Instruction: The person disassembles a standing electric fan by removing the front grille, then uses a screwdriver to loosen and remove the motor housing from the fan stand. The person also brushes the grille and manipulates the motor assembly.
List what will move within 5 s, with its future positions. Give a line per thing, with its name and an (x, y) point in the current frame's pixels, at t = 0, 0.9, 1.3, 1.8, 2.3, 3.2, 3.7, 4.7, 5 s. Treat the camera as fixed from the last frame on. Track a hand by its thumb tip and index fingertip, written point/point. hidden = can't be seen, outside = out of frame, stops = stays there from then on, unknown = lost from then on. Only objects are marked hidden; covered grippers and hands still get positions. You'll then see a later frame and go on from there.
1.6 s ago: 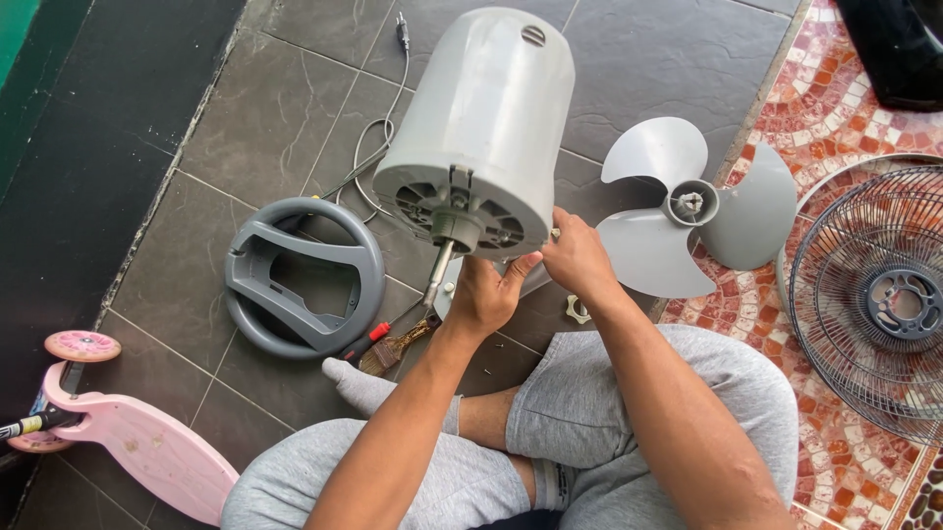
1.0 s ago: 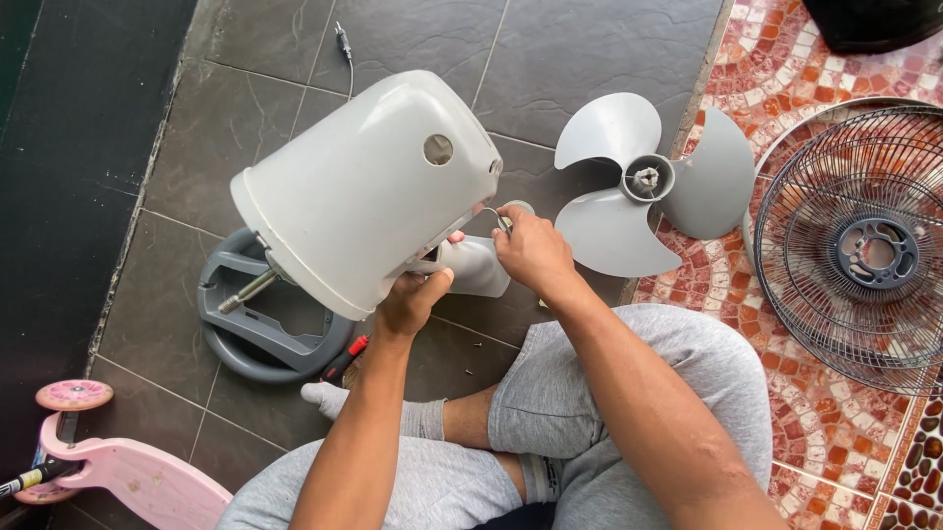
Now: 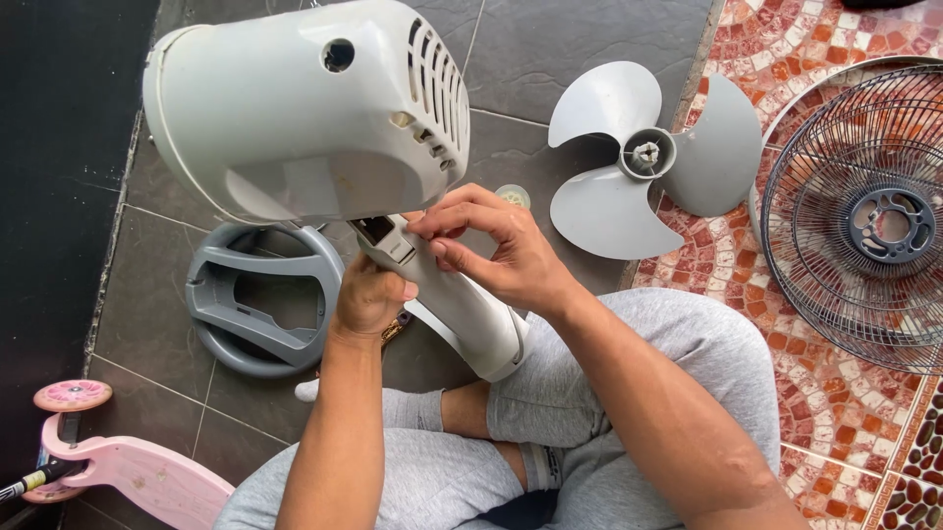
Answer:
gray fan body with motor housing and stand: (332, 140) (330, 136) (368, 166) (417, 180) (477, 183) (63, 223) (375, 183) (403, 110) (406, 120)
left hand: (404, 288)/(415, 219) (458, 241)/(451, 210) (481, 237)/(463, 219) (478, 244)/(471, 244) (512, 259)/(493, 246) (279, 214)/(236, 196) (458, 227)/(451, 228) (453, 235)/(429, 216) (422, 253)/(418, 230)
right hand: (432, 250)/(417, 230) (443, 225)/(423, 185) (468, 212)/(442, 194) (472, 221)/(462, 188) (518, 193)/(496, 177) (467, 325)/(461, 302) (501, 243)/(513, 235) (471, 236)/(483, 192) (441, 233)/(443, 206)

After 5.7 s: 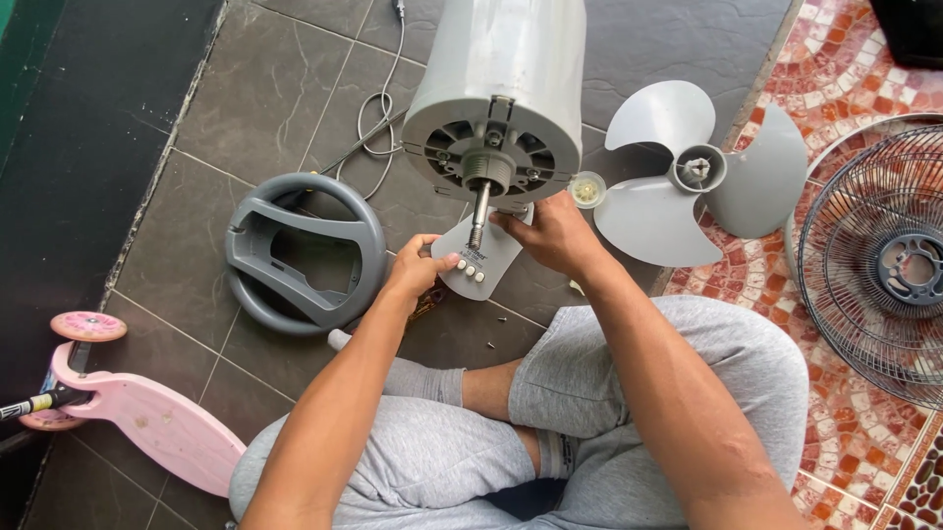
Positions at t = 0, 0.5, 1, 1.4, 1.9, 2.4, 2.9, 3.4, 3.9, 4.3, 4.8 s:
gray fan body with motor housing and stand: (498, 115) (534, 106) (519, 101) (497, 101) (501, 103) (462, 102) (448, 84) (460, 97) (470, 97) (471, 77) (489, 78)
long screwdriver with black and yellow handle: (327, 171) (327, 171) (327, 171) (327, 171) (327, 171) (327, 171) (322, 157) (318, 146) (328, 93) (277, 114) (545, 386)
left hand: (455, 258)/(442, 241) (470, 262)/(450, 240) (483, 274)/(442, 231) (477, 257)/(433, 206) (385, 226)/(379, 220) (387, 216)/(384, 205) (365, 187)/(348, 176) (346, 152)/(329, 141) (322, 115)/(317, 105) (275, 128)/(262, 117) (505, 325)/(505, 323)
right hand: (496, 219)/(500, 200) (498, 217)/(512, 207) (503, 216)/(503, 204) (494, 215)/(501, 193) (485, 216)/(498, 196) (488, 209)/(499, 159) (485, 205)/(501, 136) (527, 190)/(512, 126) (531, 174)/(513, 123) (537, 166)/(518, 119) (563, 259)/(559, 231)

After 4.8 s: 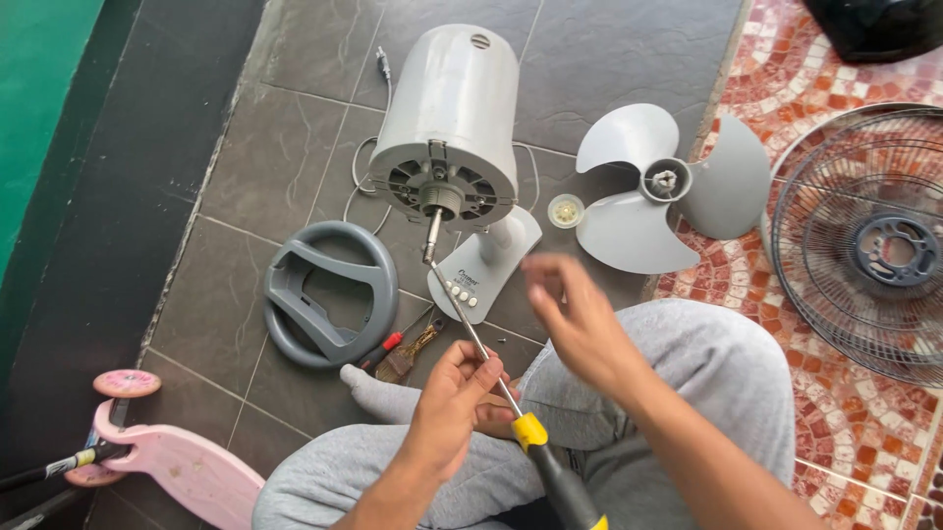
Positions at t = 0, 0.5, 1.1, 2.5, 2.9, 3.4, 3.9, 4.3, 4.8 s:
gray fan body with motor housing and stand: (449, 140) (449, 140) (441, 145) (464, 141) (467, 139) (466, 134) (474, 137) (499, 174) (510, 174)
long screwdriver with black and yellow handle: (519, 415) (665, 437) (637, 397) (634, 447) (614, 455) (609, 453) (588, 449) (585, 497) (503, 466)
left hand: (491, 360)/(492, 359) (469, 261)/(435, 228) (493, 232)/(488, 203) (517, 215)/(507, 201) (521, 208)/(510, 195) (522, 211)/(510, 194) (519, 218)/(511, 200) (511, 241)/(506, 218) (521, 412)/(540, 390)
right hand: (535, 292)/(530, 266) (662, 466)/(646, 415) (632, 419)/(615, 389) (673, 440)/(605, 385) (637, 422)/(583, 391) (629, 425)/(590, 390) (577, 446)/(576, 393) (588, 488)/(576, 455) (538, 468)/(542, 438)

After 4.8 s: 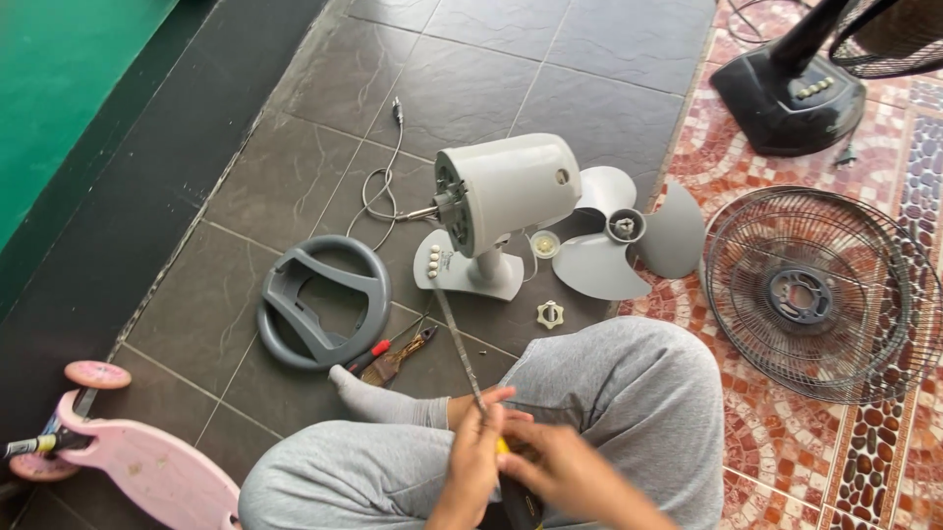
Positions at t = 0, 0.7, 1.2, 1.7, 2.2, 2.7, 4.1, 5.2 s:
gray fan body with motor housing and stand: (501, 203) (498, 203) (507, 201) (505, 201) (503, 204) (525, 205) (515, 211) (512, 214)
long screwdriver with black and yellow handle: (489, 424) (431, 402) (423, 394) (422, 395) (430, 403) (428, 409) (436, 408) (376, 319)
left hand: (496, 402)/(511, 387) (435, 416)/(428, 370) (426, 415)/(415, 364) (429, 412)/(414, 363) (432, 416)/(427, 388) (434, 408)/(428, 416) (441, 388)/(434, 432) (381, 309)/(377, 299)
right hand: (510, 448)/(512, 427) (487, 255)/(491, 229) (492, 254)/(493, 232) (491, 254)/(493, 227) (495, 270)/(487, 254) (498, 256)/(485, 252) (496, 249)/(490, 241) (470, 271)/(483, 241)

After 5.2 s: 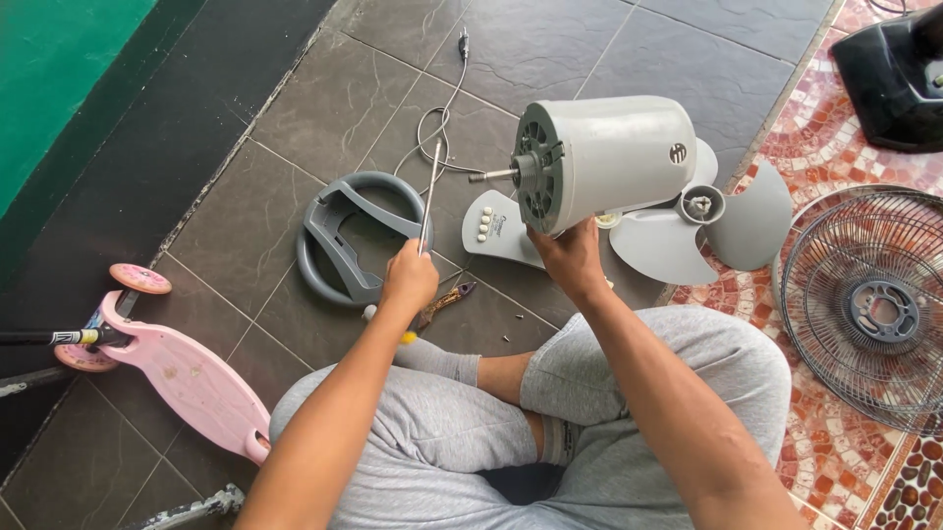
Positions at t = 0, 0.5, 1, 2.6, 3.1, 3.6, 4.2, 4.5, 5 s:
gray fan body with motor housing and stand: (597, 169) (589, 146) (576, 139) (592, 166) (593, 154) (593, 154) (593, 154) (593, 154) (577, 123)
long screwdriver with black and yellow handle: (418, 262) (420, 223) (460, 229) (452, 224) stops
shorter screwdriver with gray and yellow handle: hidden hidden hidden hidden (287, 460) (504, 358) (408, 312) (419, 282) (412, 280)
left hand: (425, 253)/(423, 242) (427, 211)/(426, 205) (466, 227)/(458, 217) unknown
right hand: (528, 227)/(548, 197) (550, 240)/(552, 215) (556, 250)/(554, 225) (570, 224)/(583, 202) (583, 240)/(614, 219) (588, 307)/(575, 297) (695, 214)/(698, 205) (612, 174)/(646, 117) (624, 136)/(607, 61)

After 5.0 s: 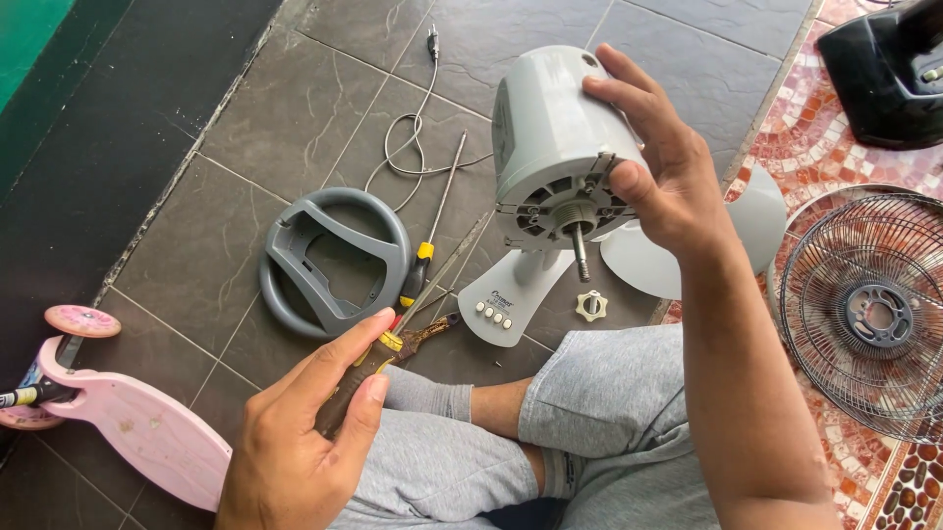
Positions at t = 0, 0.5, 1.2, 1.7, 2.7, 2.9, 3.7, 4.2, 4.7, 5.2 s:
gray fan body with motor housing and stand: (560, 155) (572, 169) (550, 180) (557, 182) (542, 182) (543, 180) (545, 182) (551, 195) (568, 191) (559, 192)
shorter screwdriver with gray and yellow handle: (389, 342) (399, 323) (423, 391) (426, 376) (417, 375) (418, 375) (423, 372) (422, 355) (452, 346) (440, 350)
left hand: (382, 377)/(381, 308) (391, 354)/(392, 298) (415, 427)/(413, 358) (417, 414)/(415, 343) (408, 413)/(408, 343) (408, 413)/(408, 344) (412, 411)/(414, 343) (414, 381)/(424, 320) (447, 377)/(445, 311) (439, 384)/(431, 321)
right hand: (620, 178)/(590, 90) (566, 280)/(576, 201) (537, 272)/(537, 247) (542, 320)/(715, 203) (510, 272)/(642, 171) (509, 271)/(644, 168) (514, 272)/(645, 163) (526, 286)/(624, 159) (524, 260)/(649, 155) (509, 259)/(632, 161)

